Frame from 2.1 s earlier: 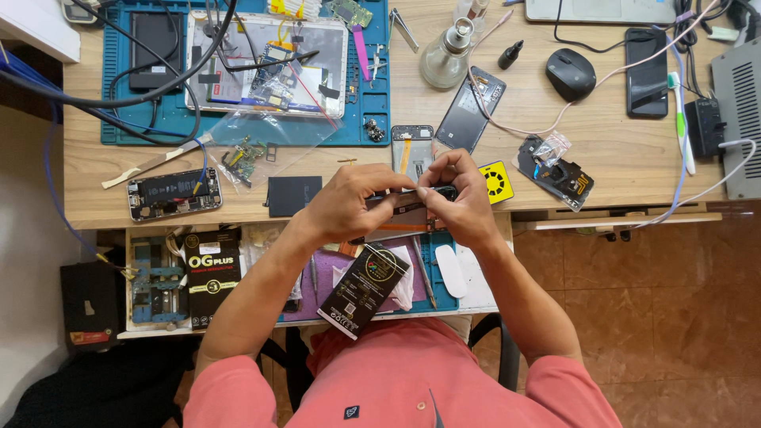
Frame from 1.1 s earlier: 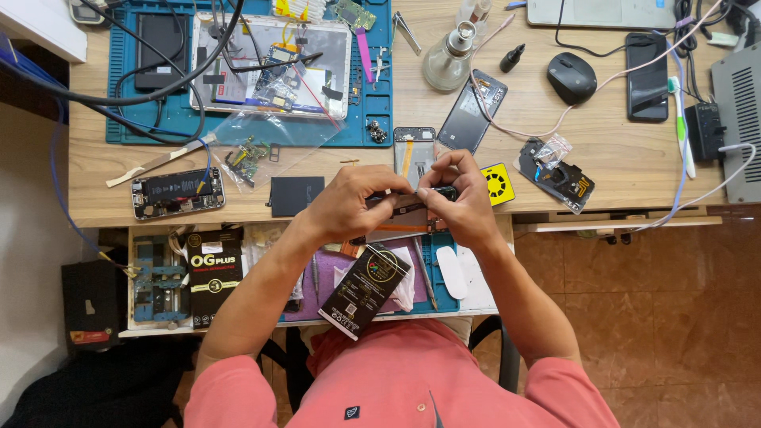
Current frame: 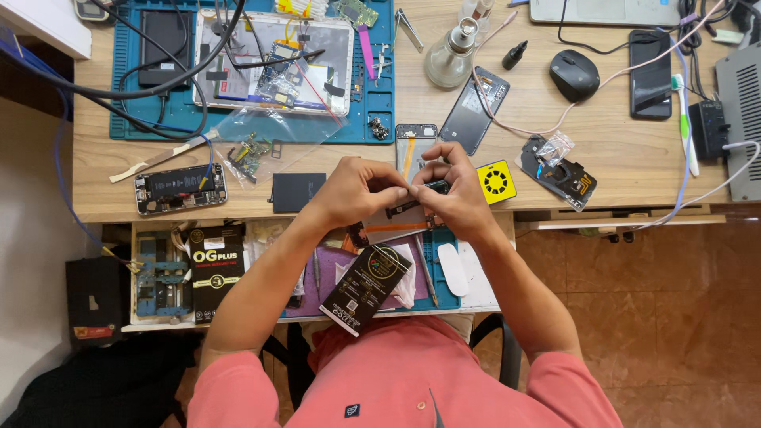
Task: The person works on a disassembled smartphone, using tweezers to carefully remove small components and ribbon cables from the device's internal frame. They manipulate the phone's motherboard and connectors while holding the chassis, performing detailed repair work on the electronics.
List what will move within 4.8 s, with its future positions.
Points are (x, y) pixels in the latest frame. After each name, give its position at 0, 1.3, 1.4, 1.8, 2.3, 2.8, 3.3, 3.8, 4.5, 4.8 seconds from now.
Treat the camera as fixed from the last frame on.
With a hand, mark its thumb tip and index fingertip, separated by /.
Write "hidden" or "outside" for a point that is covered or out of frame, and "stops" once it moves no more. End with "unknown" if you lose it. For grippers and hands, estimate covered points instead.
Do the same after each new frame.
open smartphone chassis with orange ribbon cable: (402, 210) (403, 204) (403, 205) (402, 204) (399, 204) (398, 207) (399, 207) (404, 210) (394, 194) (382, 178)
left hand: (401, 189)/(412, 185) (403, 189)/(413, 185) (403, 189)/(412, 184) (402, 189)/(410, 184) (398, 190)/(410, 185) (392, 191)/(400, 187) (392, 190)/(403, 179) (398, 201)/(410, 171) (384, 180)/(336, 135) (406, 185)/(376, 165)
right hand: (415, 190)/(426, 158) (417, 182)/(429, 144) (416, 182)/(428, 144) (416, 180)/(427, 142) (413, 182)/(425, 142) (410, 185)/(420, 147) (411, 183)/(421, 146) (413, 186)/(415, 146) (418, 174)/(429, 142) (420, 163)/(436, 141)

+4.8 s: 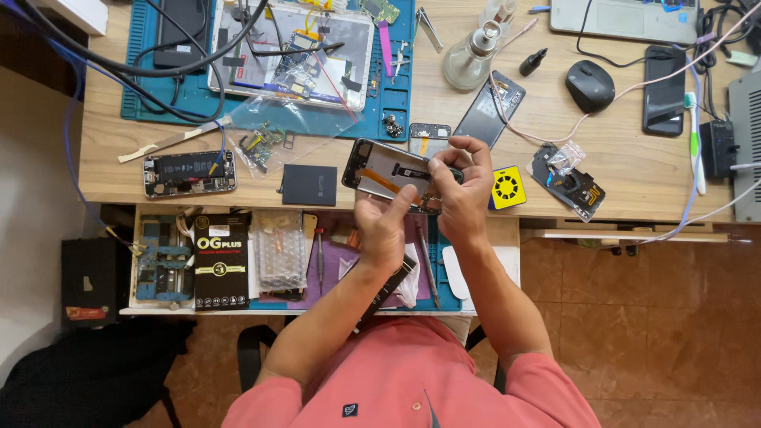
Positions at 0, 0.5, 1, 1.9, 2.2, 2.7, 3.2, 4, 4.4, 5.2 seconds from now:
open smartphone chassis with orange ribbon cable: (398, 175) (395, 171) (395, 173) (389, 172) (388, 175) (384, 177) (405, 189) stops
left hand: (423, 183)/(393, 161) (426, 172)/(397, 154) (424, 171)/(401, 153) (419, 170)/(394, 153) (417, 172)/(394, 155) (412, 174)/(389, 155) (412, 165)/(407, 138) (417, 172)/(417, 167) (415, 171)/(417, 164) (411, 169)/(412, 163)
right hand: (437, 162)/(455, 141) (432, 170)/(457, 148) (428, 172)/(454, 147) (419, 178)/(447, 146) (422, 178)/(448, 146) (421, 178)/(445, 143) (428, 186)/(456, 137) (429, 181)/(457, 133) stops

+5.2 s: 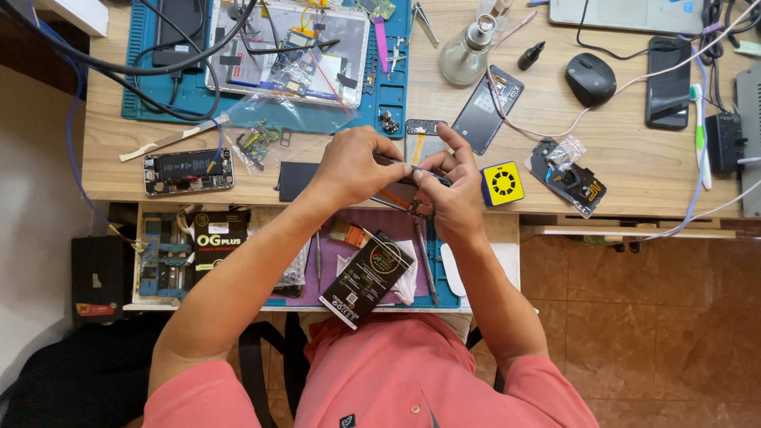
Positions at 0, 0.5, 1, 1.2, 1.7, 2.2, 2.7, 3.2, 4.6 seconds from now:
right hand: (416, 177)/(441, 128) (414, 182)/(429, 134) (411, 180)/(426, 134) (411, 180)/(426, 134) (413, 181)/(426, 136) (415, 183)/(426, 138) (410, 185)/(429, 133) (411, 183)/(423, 149) (410, 187)/(421, 150)

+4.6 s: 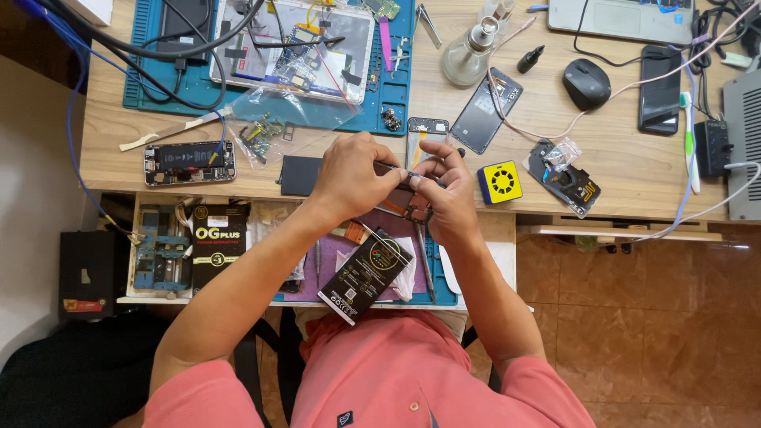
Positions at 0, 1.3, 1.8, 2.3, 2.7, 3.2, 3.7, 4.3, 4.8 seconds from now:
left hand: (401, 172)/(400, 167) (394, 170)/(394, 167) (393, 172)/(394, 168) (394, 171)/(395, 167) (394, 180)/(398, 174) (397, 188)/(410, 180) (395, 193)/(411, 183) (395, 191)/(409, 181) (389, 191)/(408, 180)
right hand: (413, 181)/(425, 146) (406, 185)/(403, 181) (408, 186)/(403, 180) (414, 187)/(405, 180) (415, 187)/(405, 180) (417, 189)/(406, 189) stops

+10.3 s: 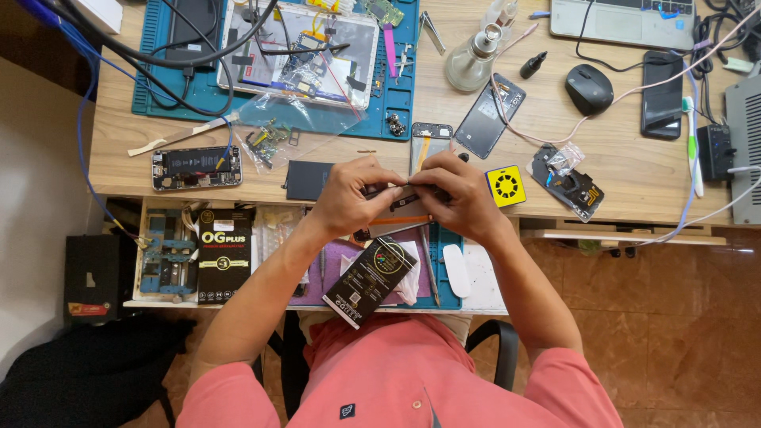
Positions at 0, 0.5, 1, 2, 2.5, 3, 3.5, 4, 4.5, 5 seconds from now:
open smartphone chassis with orange ribbon cable: (400, 206) (397, 200) (399, 196) (400, 189) (391, 191) (389, 207) (367, 200) (362, 170) (371, 175) (445, 189)
tiny thin metal phone button strip: hidden hidden hidden (454, 152) (457, 182) (468, 190) (450, 203) (398, 188) (402, 177) hidden
left hand: (398, 190)/(404, 185) (393, 183)/(400, 175) (391, 180)/(402, 167) (384, 175)/(390, 158) (370, 181)/(372, 164) (370, 202)/(368, 186) (350, 196)/(344, 180) (338, 162)/(333, 147) (353, 167)/(348, 150) (419, 194)/(418, 171)
right hand: (417, 183)/(412, 181) (414, 177)/(410, 171) (419, 170)/(411, 163) (463, 155)/(460, 150) (466, 183)/(462, 177) (475, 195)/(472, 190) (453, 202)/(455, 195) (409, 180)/(405, 178) (433, 167)/(428, 148) (455, 181)/(491, 137)

